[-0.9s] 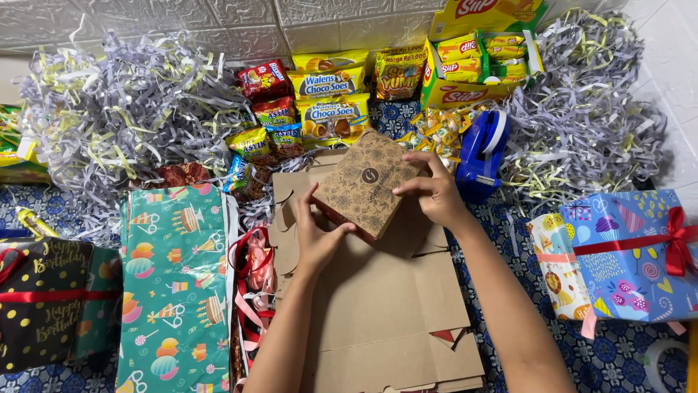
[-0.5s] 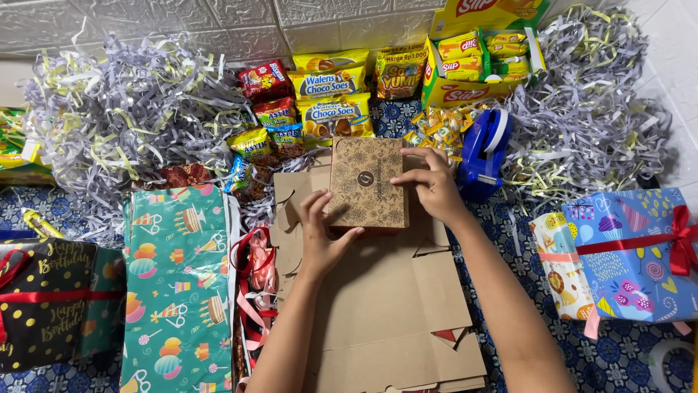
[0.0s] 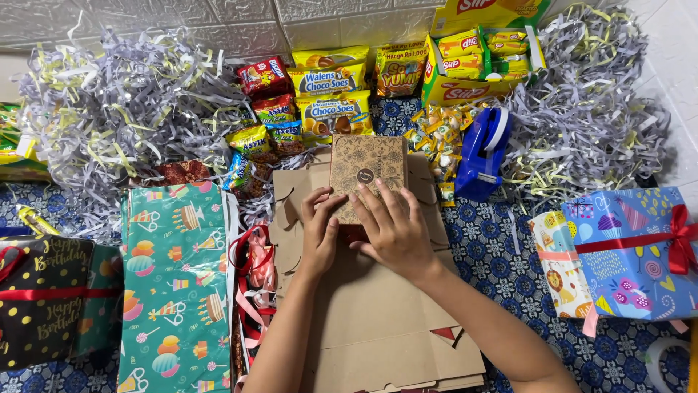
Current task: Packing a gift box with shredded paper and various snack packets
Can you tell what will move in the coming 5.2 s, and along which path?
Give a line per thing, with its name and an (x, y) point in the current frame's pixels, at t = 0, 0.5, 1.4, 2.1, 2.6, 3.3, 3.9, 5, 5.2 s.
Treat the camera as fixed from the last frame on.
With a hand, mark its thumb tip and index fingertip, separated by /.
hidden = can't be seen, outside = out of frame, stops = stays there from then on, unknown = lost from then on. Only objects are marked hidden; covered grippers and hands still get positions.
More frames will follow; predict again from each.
left hand: (334, 216)/(344, 196) (362, 235)/(345, 194) (359, 225)/(344, 199) (350, 227)/(345, 200) (351, 228)/(349, 204) (336, 211)/(344, 206) (354, 218)/(364, 204) (345, 217)/(371, 209) (346, 217)/(372, 211)
right hand: (351, 244)/(351, 197) (364, 211)/(351, 199) (371, 230)/(364, 199) (362, 196)/(364, 205) (370, 215)/(353, 198) (431, 192)/(396, 175) (401, 208)/(384, 196) (400, 206)/(377, 197) (396, 226)/(383, 193)

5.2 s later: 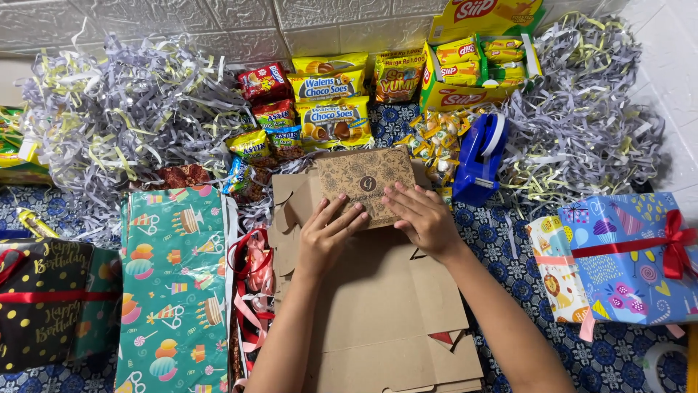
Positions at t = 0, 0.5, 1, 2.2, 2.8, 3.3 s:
small brown floral-patterned gift box: (368, 189) (367, 188) (367, 187) (362, 164) (349, 138) (351, 143)
left hand: (344, 221)/(369, 215) (357, 220)/(366, 214) (354, 218)/(359, 217) (351, 200)/(356, 193) (341, 171)/(343, 162) (166, 256)/(126, 269)
right hand: (393, 230)/(381, 197) (383, 217)/(379, 200) (388, 215)/(390, 199) (389, 192)/(384, 174) (373, 162)/(370, 143) (410, 201)/(415, 175)

